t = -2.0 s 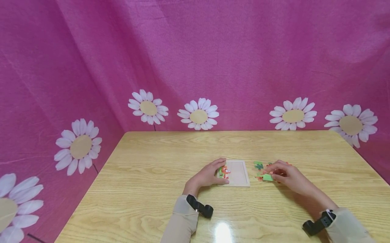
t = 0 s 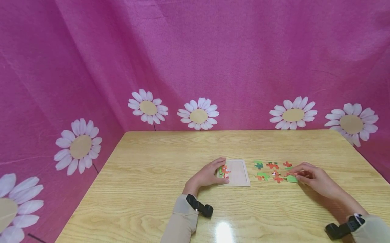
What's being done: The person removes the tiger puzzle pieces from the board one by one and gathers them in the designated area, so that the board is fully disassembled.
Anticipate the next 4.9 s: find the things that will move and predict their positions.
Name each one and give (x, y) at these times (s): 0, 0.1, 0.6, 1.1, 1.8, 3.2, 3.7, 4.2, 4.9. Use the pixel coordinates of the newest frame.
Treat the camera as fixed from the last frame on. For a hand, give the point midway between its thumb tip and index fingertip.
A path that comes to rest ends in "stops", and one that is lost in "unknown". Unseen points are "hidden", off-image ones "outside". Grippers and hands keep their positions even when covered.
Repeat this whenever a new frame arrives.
right hand: (290, 171) (290, 171) (293, 171) (293, 171) (292, 171) (274, 170) (257, 168) (241, 166) (226, 164)

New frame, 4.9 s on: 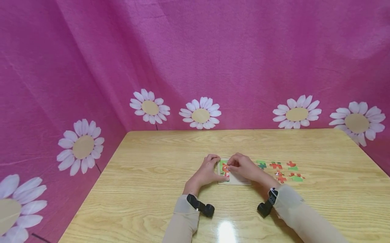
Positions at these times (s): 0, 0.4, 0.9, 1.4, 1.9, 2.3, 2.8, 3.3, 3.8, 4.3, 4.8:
green puzzle corner piece with orange tab: (224, 163) (224, 163) (224, 163) (225, 162) (224, 162) (224, 162) (224, 162) (225, 162) (231, 164) (237, 165) (244, 167)
right hand: (229, 164) (227, 164) (228, 163) (227, 160) (226, 160) (226, 160) (227, 159) (229, 159) (234, 160) (240, 162) (247, 164)

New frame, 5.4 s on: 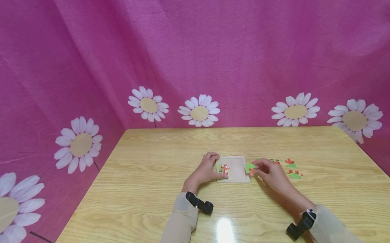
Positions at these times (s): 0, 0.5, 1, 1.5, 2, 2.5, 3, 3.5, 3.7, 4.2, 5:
green puzzle corner piece with orange tab: (250, 168) (257, 173) (262, 178) (265, 182) (265, 183) (266, 183) (266, 184) (264, 187) stops
right hand: (253, 165) (260, 169) (265, 174) (268, 178) (268, 179) (268, 179) (267, 180) (264, 177) (260, 175) (245, 170) (229, 165)

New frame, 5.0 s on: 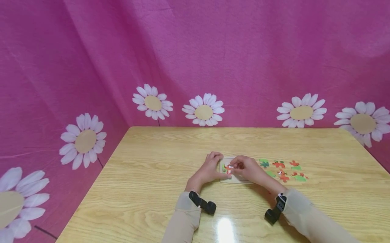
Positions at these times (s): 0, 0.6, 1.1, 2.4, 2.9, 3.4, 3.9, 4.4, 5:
orange, white and green puzzle edge piece: (227, 168) (227, 168) (227, 168) (228, 167) (230, 168) (237, 170) (244, 173) (251, 175) (261, 178)
right hand: (232, 166) (230, 165) (231, 164) (231, 164) (234, 164) (240, 165) (247, 168) (255, 171) (263, 174)

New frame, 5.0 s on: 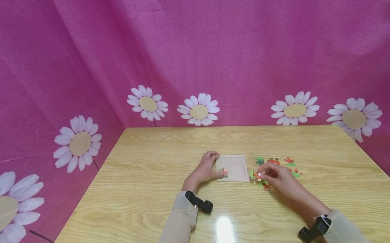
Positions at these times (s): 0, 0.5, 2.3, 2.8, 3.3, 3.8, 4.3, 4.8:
orange, white and green puzzle edge piece: (256, 175) (266, 178) (282, 184) stops
right hand: (258, 172) (268, 174) (284, 179) (284, 179) (279, 178) (271, 176) (256, 172) (241, 168)

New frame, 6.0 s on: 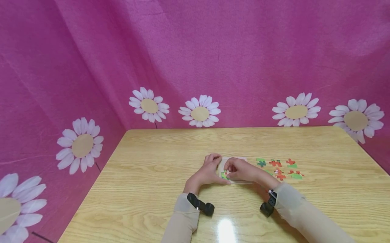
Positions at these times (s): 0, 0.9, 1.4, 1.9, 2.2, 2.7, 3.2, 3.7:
mostly green puzzle corner piece: (225, 175) (226, 176) (226, 175) (231, 173) (237, 173) (247, 174) (259, 177) (271, 179)
right hand: (227, 171) (228, 170) (228, 168) (232, 167) (237, 167) (247, 168) (259, 170) (271, 172)

